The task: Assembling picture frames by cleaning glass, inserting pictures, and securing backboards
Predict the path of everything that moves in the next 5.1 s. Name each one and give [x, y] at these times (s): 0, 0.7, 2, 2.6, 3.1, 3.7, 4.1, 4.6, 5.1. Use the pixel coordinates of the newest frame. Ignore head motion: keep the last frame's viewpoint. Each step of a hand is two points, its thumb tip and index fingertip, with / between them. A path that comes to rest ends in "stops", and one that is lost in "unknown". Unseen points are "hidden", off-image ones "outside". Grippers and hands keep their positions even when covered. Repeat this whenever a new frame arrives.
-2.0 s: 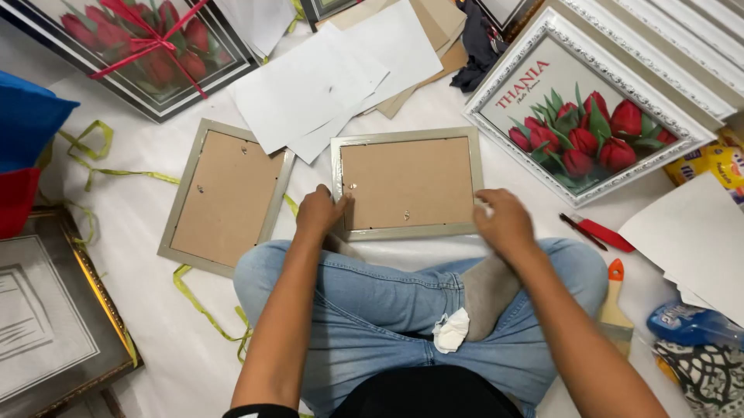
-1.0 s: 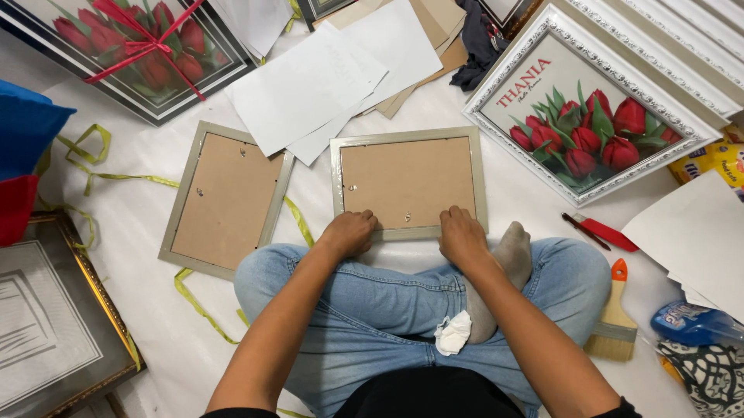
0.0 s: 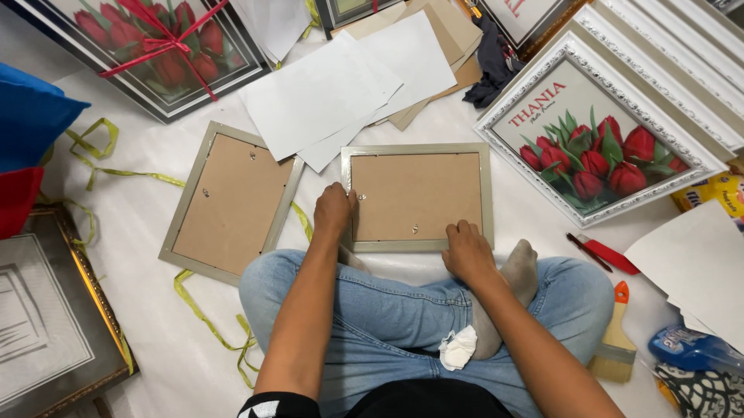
brown backboard: [417, 197] [417, 197] [417, 196] [411, 197] [414, 155] [328, 48] [259, 46] [258, 13] [250, 1]
left hand: [350, 192]/[341, 197] [366, 207]/[357, 205] [362, 199]/[359, 200] [365, 185]/[371, 192] [331, 164]/[337, 163] [337, 162]/[342, 170] [336, 155]/[347, 165] [335, 157]/[348, 164] [347, 168]/[348, 175]
right hand: [446, 253]/[451, 233] [464, 233]/[483, 212] [462, 233]/[480, 219] [470, 219]/[491, 203] [521, 197]/[507, 179] [381, 62]/[362, 45] [290, 11]/[272, 2] [286, 7]/outside [572, 211]/[588, 189]

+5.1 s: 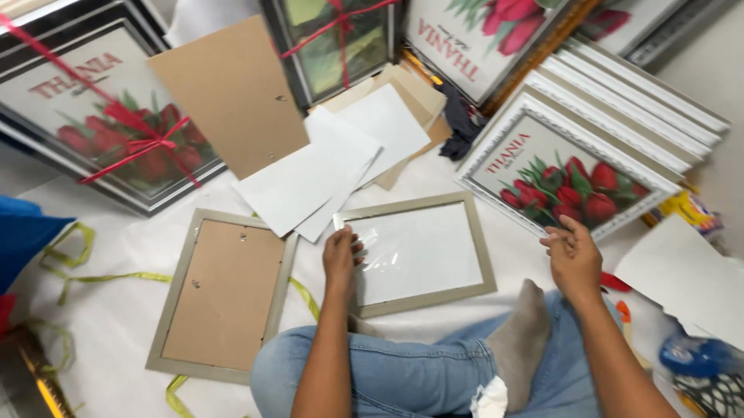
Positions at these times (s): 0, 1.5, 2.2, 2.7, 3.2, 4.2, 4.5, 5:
white paper insert sheet: [416, 254] [416, 254] [416, 254] [416, 254] [418, 244] [367, 153] [362, 154] [372, 143]
clear plastic film: [384, 257] [440, 222] [446, 146] [506, 156] [506, 156] hidden hidden hidden
left hand: [346, 226]/[345, 232] [399, 226]/[388, 224] [382, 158]/[374, 157] [422, 241]/[418, 211] [409, 290]/[379, 235] [344, 195]/[345, 185] [343, 181]/[343, 173] [361, 263]/[332, 229]
right hand: [555, 239]/[564, 218] [506, 286]/[502, 279] [503, 285]/[499, 282] [505, 288]/[502, 284] stops

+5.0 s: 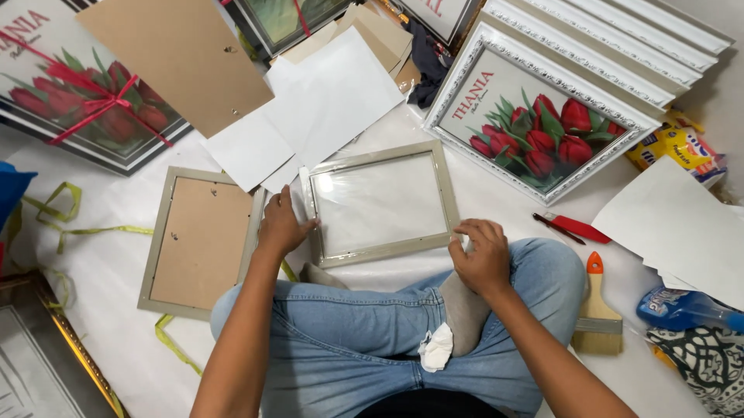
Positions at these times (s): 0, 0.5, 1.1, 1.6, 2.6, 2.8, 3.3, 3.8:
crumpled white tissue: [436, 347] [438, 352] [407, 210] [339, 232] [414, 202] [394, 217] [398, 216] [325, 234]
left hand: [316, 220]/[285, 188] [334, 231]/[287, 197] [330, 221]/[285, 198] stops
right hand: [456, 238]/[454, 235] [434, 356]/[435, 344] [413, 213]/[410, 209] [358, 242]/[347, 236] [421, 214]/[420, 211] [389, 235]/[398, 221] [391, 253]/[410, 225] [323, 275]/[332, 239]

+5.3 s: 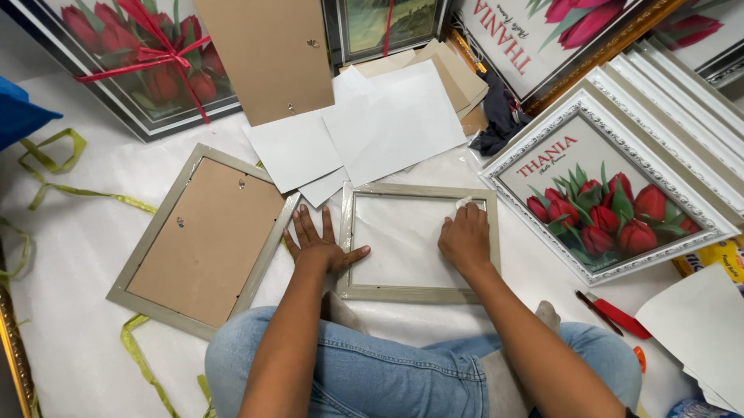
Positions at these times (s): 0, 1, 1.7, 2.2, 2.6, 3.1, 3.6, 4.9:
crumpled white tissue: [464, 203] [365, 266] [394, 272] [384, 250] [416, 255] [385, 263] [462, 242] [364, 211]
left hand: [370, 246]/[324, 208] [363, 243]/[319, 209] [365, 240]/[323, 209] [365, 240]/[323, 208] [367, 240]/[324, 208] [367, 240]/[324, 209] [366, 238]/[323, 208] [342, 242]/[327, 207]
right hand: [448, 220]/[460, 212] [351, 301]/[370, 272] [349, 295]/[370, 270] [388, 274]/[396, 251] [428, 257]/[428, 251] [366, 295]/[376, 270] [430, 267]/[458, 246] [349, 242]/[363, 217]

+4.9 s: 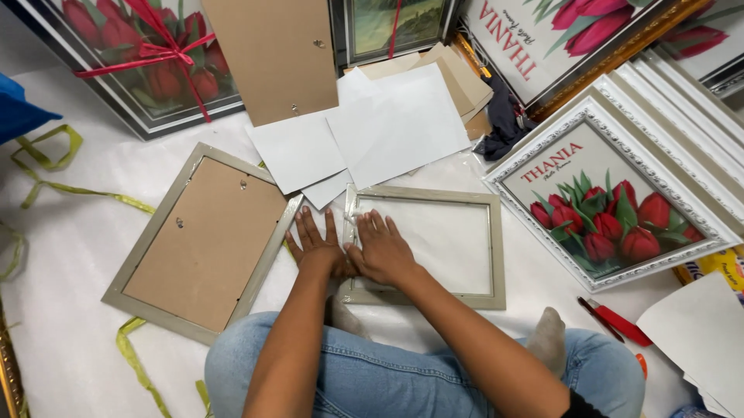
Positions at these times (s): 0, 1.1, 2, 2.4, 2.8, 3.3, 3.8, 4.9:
crumpled white tissue: [362, 214] [379, 267] [382, 239] [466, 209] [391, 255] [506, 257] [508, 251] [508, 251]
paintbrush with orange-tipped handle: [642, 374] [642, 374] [642, 374] [642, 374] [642, 374] [642, 374] outside [403, 275]
left hand: [341, 245]/[325, 209] [371, 269]/[322, 212] [360, 272]/[323, 213] [370, 271]/[322, 216] [369, 266]/[323, 210] [366, 262]/[321, 207] [366, 261]/[321, 206] [357, 239]/[317, 210]
right hand: [349, 246]/[362, 220] [351, 304]/[372, 280] [368, 272]/[380, 250] [456, 232]/[469, 215] [396, 296]/[391, 265] [539, 281]/[523, 261] [644, 363]/[644, 360] [389, 279]/[393, 257]

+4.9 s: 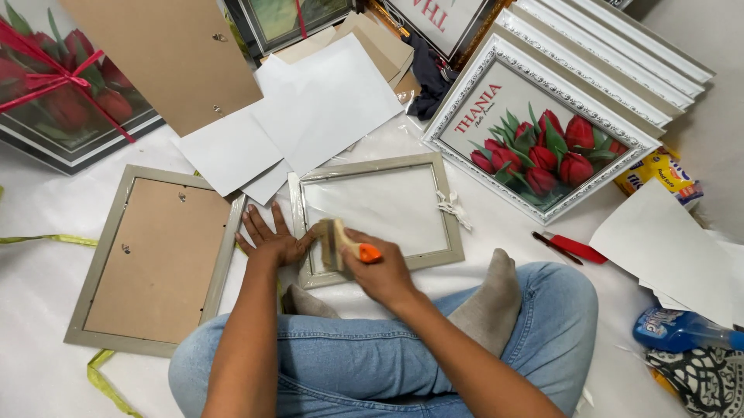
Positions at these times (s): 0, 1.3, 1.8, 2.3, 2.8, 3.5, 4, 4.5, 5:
paintbrush with orange-tipped handle: [346, 247] [340, 202] [409, 175] [415, 184] [335, 171] [444, 220] [408, 185] [558, 206] [528, 237]
right hand: [341, 254]/[342, 233] [344, 204]/[341, 191] [414, 174]/[412, 165] [425, 182]/[424, 173] [338, 170]/[338, 157] [448, 218]/[443, 209] [411, 183]/[409, 175] [542, 214]/[526, 209] [482, 246]/[492, 220]

